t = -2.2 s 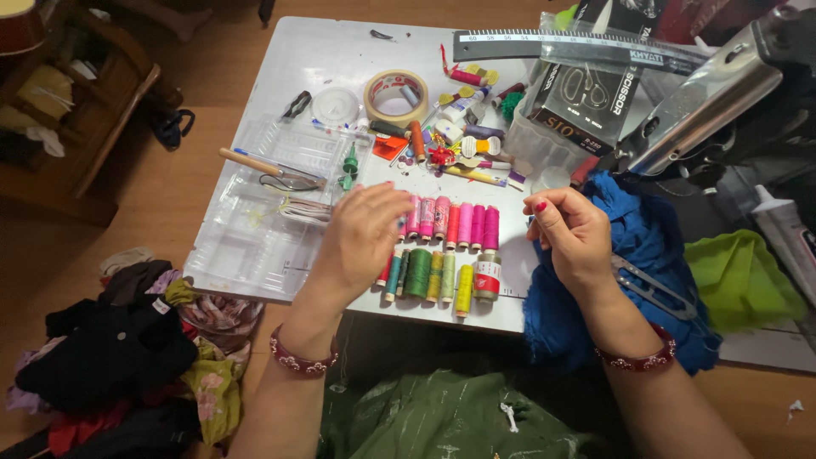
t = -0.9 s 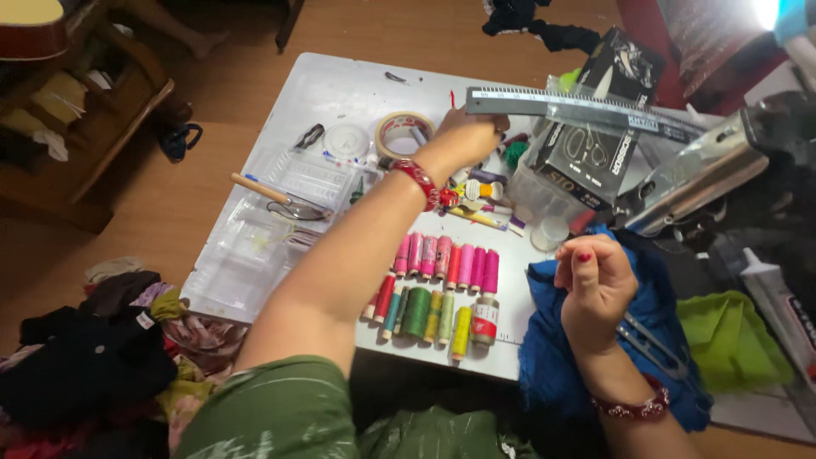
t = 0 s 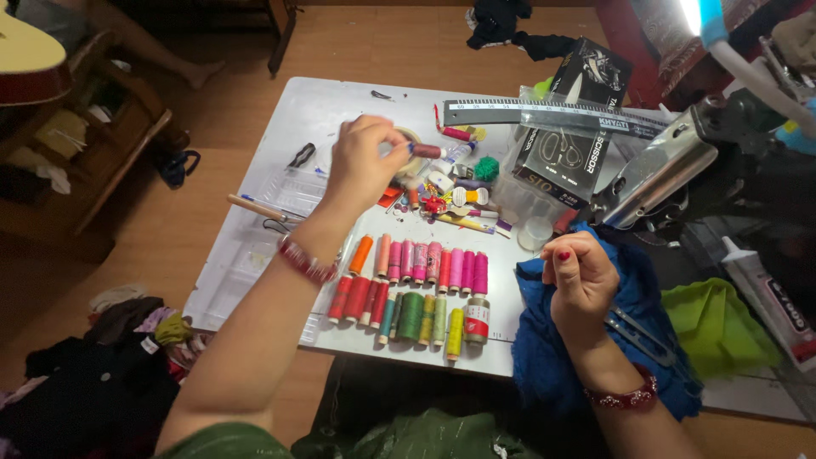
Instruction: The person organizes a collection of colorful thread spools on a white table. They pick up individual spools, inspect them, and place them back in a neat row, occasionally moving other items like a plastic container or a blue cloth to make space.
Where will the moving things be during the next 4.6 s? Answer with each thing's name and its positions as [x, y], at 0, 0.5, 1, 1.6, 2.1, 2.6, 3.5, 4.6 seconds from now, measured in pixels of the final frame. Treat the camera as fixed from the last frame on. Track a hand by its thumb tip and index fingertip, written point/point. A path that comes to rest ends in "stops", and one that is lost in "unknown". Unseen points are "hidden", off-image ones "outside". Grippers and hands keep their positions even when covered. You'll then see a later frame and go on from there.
maroon thread spool: [427, 150] [458, 214] [521, 184] [542, 298] [513, 297] [468, 274] [557, 318] [570, 311]
left hand: [403, 150]/[398, 146] [429, 210]/[430, 208] [465, 177]/[457, 131] [513, 302]/[517, 284] [480, 294]/[485, 283] [440, 275]/[445, 260] [528, 319]/[531, 312] [542, 348]/[541, 349]
right hand: [563, 249]/[550, 254] [496, 242]/[504, 200] [536, 199]/[536, 174] [572, 335]/[574, 293] [644, 337]/[658, 306] [591, 274]/[612, 234] [568, 339]/[578, 317] [594, 332]/[598, 313]

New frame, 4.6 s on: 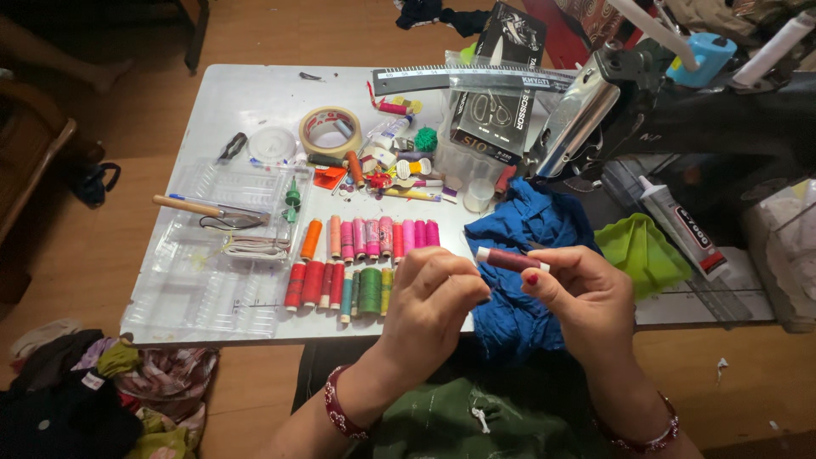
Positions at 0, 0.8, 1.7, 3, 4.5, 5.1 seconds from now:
maroon thread spool: [511, 260] [418, 293] [290, 270] hidden hidden hidden
rust-orange thread spool: [354, 168] [354, 168] [354, 168] [354, 168] [413, 166] [434, 162]
yellow and white round paper label: hidden hidden hidden hidden [382, 205] [404, 203]
clear plastic compartment tray: [217, 250] [217, 250] [235, 242] [213, 240] stops
left hand: [484, 292]/[482, 292] [351, 305]/[355, 281] [304, 308]/[296, 276] [329, 248]/[328, 223] [407, 156]/[414, 167] [408, 184]/[414, 184]
right hand: [532, 275]/[535, 258] [461, 306]/[457, 282] [333, 280]/[325, 265] [442, 186]/[440, 187] [428, 189]/[430, 162] [443, 177]/[433, 163]

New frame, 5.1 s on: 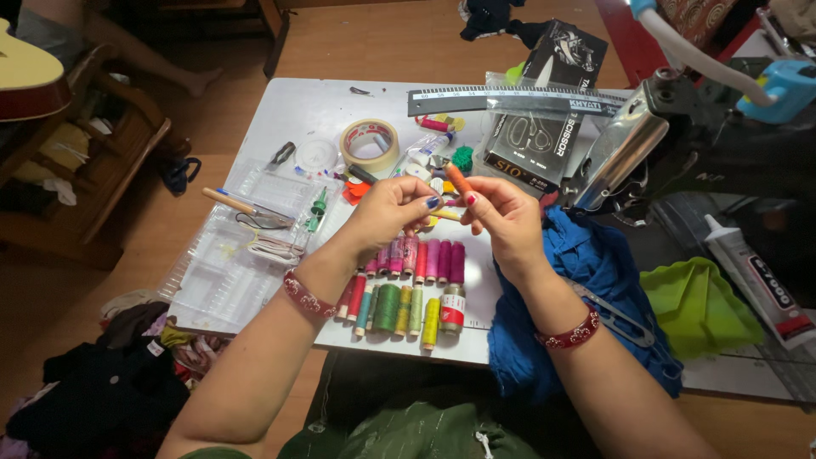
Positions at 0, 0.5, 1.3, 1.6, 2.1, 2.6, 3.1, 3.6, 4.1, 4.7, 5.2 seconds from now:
rust-orange thread spool: [460, 182] [470, 185] [447, 206] [440, 209] [439, 219] [495, 241] [553, 271] [574, 287] [600, 332] [592, 386] [587, 296]
yellow and white round paper label: [430, 222] [418, 232] hidden hidden hidden [441, 276] [480, 306] [520, 335] hidden hidden hidden
left hand: [435, 203]/[442, 203] [411, 214]/[412, 219] [428, 224]/[433, 234] [440, 229]/[446, 244] [437, 232]/[446, 237] [472, 237]/[465, 237] [535, 305]/[531, 295] [554, 296]/[554, 284] [561, 313]/[561, 303] [569, 314]/[563, 305] [556, 324]/[557, 315]
right hand: [470, 198]/[463, 182] [485, 193]/[476, 181] [458, 219]/[457, 200] [451, 223]/[439, 199] [448, 228]/[437, 211] [503, 251]/[504, 238] [558, 276]/[569, 265] [580, 292]/[589, 289] [611, 317]/[618, 323] [598, 383]/[599, 375] [602, 308]/[612, 303]

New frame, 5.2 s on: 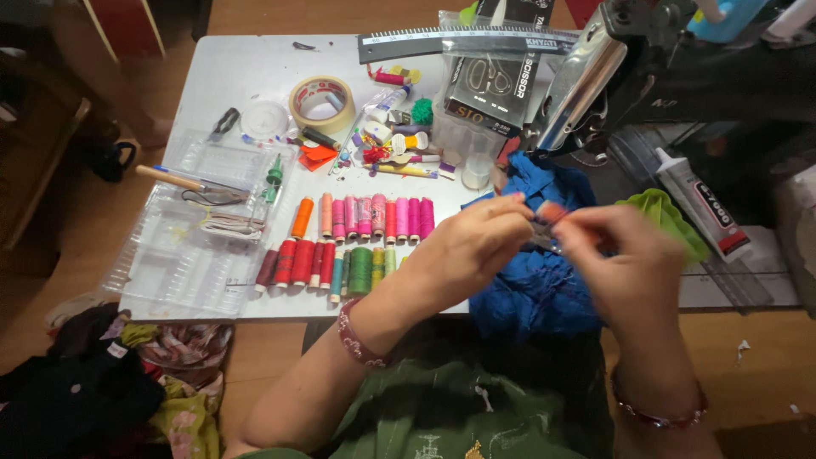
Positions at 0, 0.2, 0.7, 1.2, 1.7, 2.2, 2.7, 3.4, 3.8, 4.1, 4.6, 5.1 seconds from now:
rust-orange thread spool: [555, 215] [547, 288] [563, 270] [596, 254] [614, 267] [606, 280] [598, 271] [603, 296] [608, 285] [609, 288] stops
yellow and white round paper label: hidden [499, 186] [522, 217] [544, 245] [564, 271] [571, 300] [581, 317] [530, 273] [545, 293] [545, 296] [537, 294] [546, 310]
left hand: [525, 249]/[525, 240] [522, 258]/[525, 243] [518, 272]/[528, 262] [538, 273]/[546, 258] [537, 268]/[550, 274] [548, 288]/[553, 299] [547, 327]/[561, 319] [525, 278]/[531, 256] [541, 308]/[549, 290] [542, 297]/[544, 299] [537, 293]/[531, 294] [538, 302]/[551, 299]
right hand: [567, 230]/[577, 224] [555, 296]/[556, 280] [585, 273]/[574, 264] [590, 266]/[613, 257] [625, 282]/[635, 263] [627, 284]/[614, 266] [624, 273]/[608, 271] [632, 302]/[609, 288] [636, 292]/[618, 281] [637, 296]/[617, 284] [631, 303]/[609, 286] [630, 295]/[609, 295]

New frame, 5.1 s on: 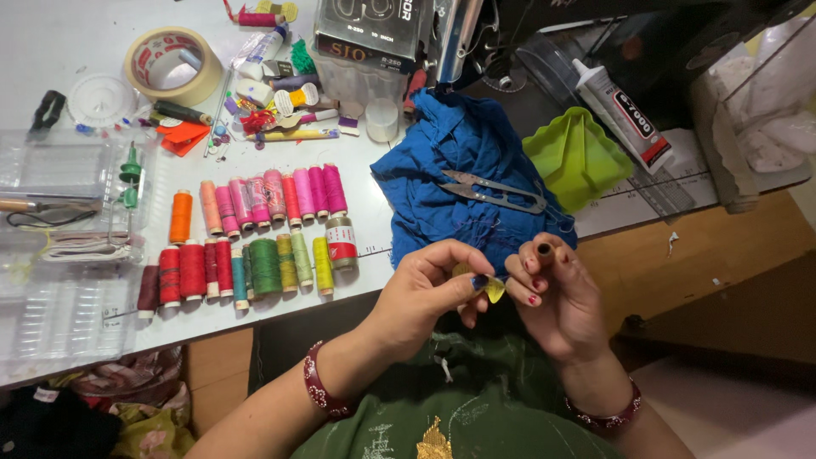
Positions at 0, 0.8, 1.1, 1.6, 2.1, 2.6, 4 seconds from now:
rust-orange thread spool: [544, 254] [575, 252] [561, 240] [524, 239] [646, 282] outside outside
yellow and white round paper label: [486, 286] [495, 276] [454, 273] [406, 262] [508, 250] [640, 279] outside
left hand: [476, 279]/[488, 272] [487, 285]/[494, 251] [461, 283]/[459, 271] [420, 268]/[434, 235] [508, 254]/[519, 244] [668, 286]/[663, 272] outside
right hand: [567, 252]/[546, 254] [604, 253]/[576, 253] [586, 245]/[562, 246] [551, 236]/[523, 243] [669, 277]/[636, 276] outside outside

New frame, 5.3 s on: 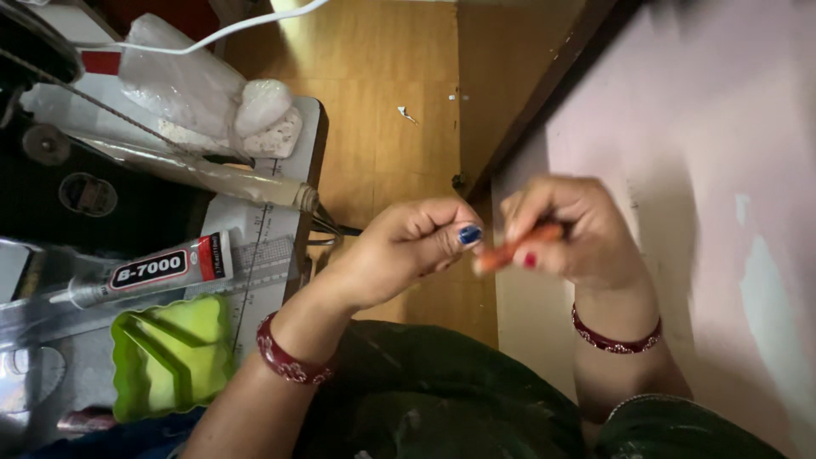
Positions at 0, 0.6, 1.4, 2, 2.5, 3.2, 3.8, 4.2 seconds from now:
rust-orange thread spool: [519, 247] [495, 220] [479, 216] [467, 242] [487, 217] [487, 209] [487, 249] [485, 141]
left hand: [471, 234]/[476, 248] [457, 207]/[461, 197] [447, 207]/[449, 196] [453, 217]/[453, 209] [462, 223]/[459, 221] [456, 222]/[455, 224] [457, 225]/[459, 226] [435, 230]/[424, 192]
right hand: [514, 252]/[517, 244] [497, 222]/[499, 211] [472, 221]/[467, 213] [480, 240]/[475, 235] [488, 222]/[489, 215] [492, 216]/[492, 209] [501, 242]/[505, 235] [514, 164]/[516, 147]

